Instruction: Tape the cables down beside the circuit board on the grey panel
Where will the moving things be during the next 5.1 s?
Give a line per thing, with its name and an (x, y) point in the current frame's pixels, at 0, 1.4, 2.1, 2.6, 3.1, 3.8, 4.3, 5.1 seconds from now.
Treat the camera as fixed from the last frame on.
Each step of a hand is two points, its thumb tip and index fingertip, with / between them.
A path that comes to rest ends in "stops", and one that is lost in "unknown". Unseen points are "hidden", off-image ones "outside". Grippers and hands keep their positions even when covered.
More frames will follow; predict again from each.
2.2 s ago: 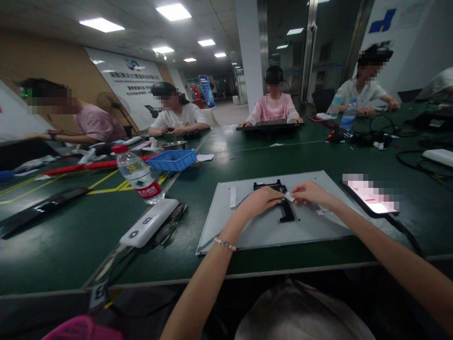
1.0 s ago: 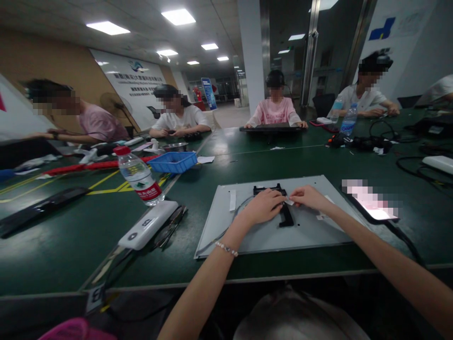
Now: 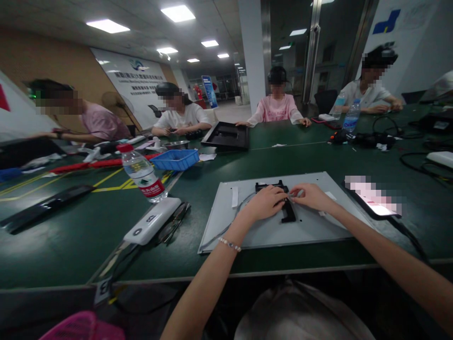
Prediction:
long white tape strip: (235, 196) (235, 196) (235, 199) (242, 206) (244, 209) (236, 206) (239, 207) (242, 209)
left hand: (285, 202)/(290, 198) (239, 176)/(243, 172) (234, 188)/(236, 189) (237, 194)/(238, 194) (236, 203)/(238, 195) (239, 217)/(246, 210) (241, 213)/(246, 208) (237, 215)/(239, 197)
right hand: (292, 200)/(290, 196) (295, 192)/(291, 193) (295, 192)/(291, 193) (293, 192)/(288, 193) (271, 212)/(260, 203) (250, 216)/(249, 218) (247, 226)/(250, 224) (252, 218)/(248, 218)

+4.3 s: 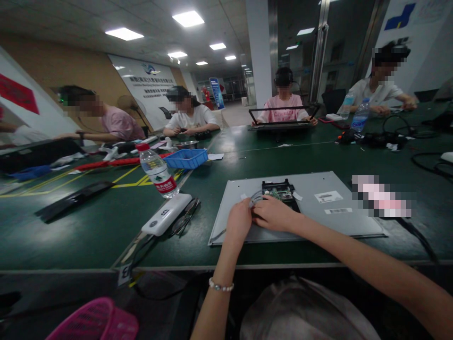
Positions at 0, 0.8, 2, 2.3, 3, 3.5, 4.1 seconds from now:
grey cable bundle: (253, 199) (254, 198) (254, 198) (255, 199) (255, 198) (246, 204) (246, 204)
left hand: (248, 207)/(253, 204) (244, 210)/(247, 193) (246, 208)/(248, 197) (249, 206)/(248, 194) (253, 204)/(248, 186) (250, 192)/(248, 191) (241, 193)/(246, 194)
right hand: (254, 220)/(257, 218) (258, 213)/(255, 213) (256, 222)/(258, 218) (255, 232)/(258, 219) (265, 200)/(265, 203) (271, 184)/(268, 182) (292, 172)/(289, 174)

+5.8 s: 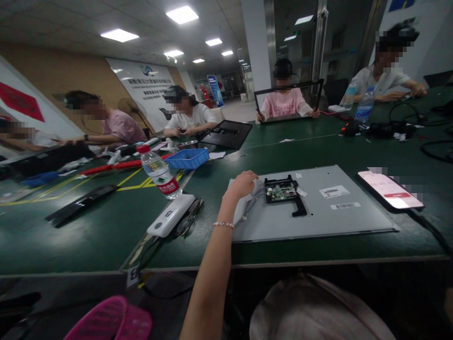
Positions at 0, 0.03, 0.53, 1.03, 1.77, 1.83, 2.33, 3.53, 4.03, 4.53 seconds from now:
left hand: (253, 183)/(260, 180) (253, 183)/(260, 180) (255, 182)/(261, 179) (262, 179)/(266, 177) (261, 181)/(264, 178) (261, 181)/(264, 178) (266, 180)/(269, 175) (273, 204)/(270, 175) stops

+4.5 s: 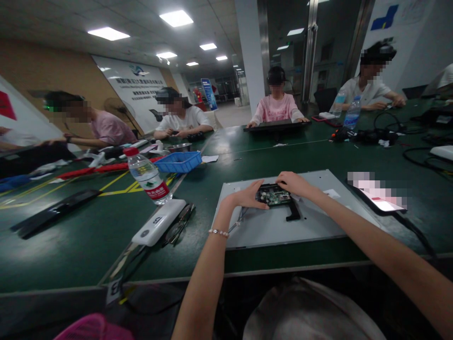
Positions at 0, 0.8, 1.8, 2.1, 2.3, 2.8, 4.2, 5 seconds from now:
left hand: (267, 210)/(265, 180) (278, 194)/(278, 180) (271, 187)/(282, 183) (272, 184)/(279, 175) (272, 182)/(280, 174) (284, 190)/(293, 188) (286, 197)/(292, 198) (284, 192)/(294, 189)
right hand: (279, 183)/(276, 185) (300, 186)/(298, 188) (301, 190)/(300, 190) (300, 191)/(297, 191) (299, 191)/(296, 192) (296, 192)/(294, 194) stops

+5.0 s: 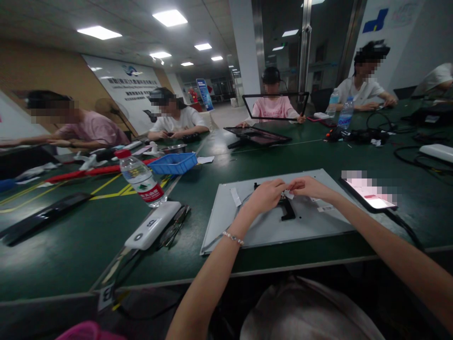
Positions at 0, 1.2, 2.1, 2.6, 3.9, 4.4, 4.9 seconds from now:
left hand: (279, 193)/(289, 189) (279, 194)/(289, 191) (282, 198)/(290, 199) (279, 193)/(288, 192) (270, 182)/(273, 183) (270, 182)/(275, 182) (274, 183)/(275, 179)
right hand: (291, 194)/(288, 192) (291, 193)/(289, 193) (291, 195)/(289, 194) (291, 194)/(289, 195) (294, 184)/(291, 185) stops

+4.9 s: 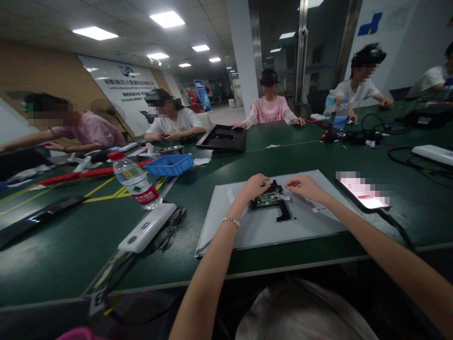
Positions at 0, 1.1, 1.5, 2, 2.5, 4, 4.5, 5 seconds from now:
left hand: (269, 185)/(271, 181) (270, 176)/(274, 176) (275, 179)/(279, 179) (258, 183)/(262, 180) (251, 190)/(254, 185) (251, 187)/(253, 183) (235, 190)/(238, 186) (233, 197)/(235, 189)
right hand: (289, 188)/(285, 189) (283, 184)/(278, 176) (283, 180)/(281, 179) (284, 179)/(279, 178) (264, 181)/(262, 182) (261, 186)/(256, 185) (273, 187)/(269, 188) (287, 180)/(286, 181)

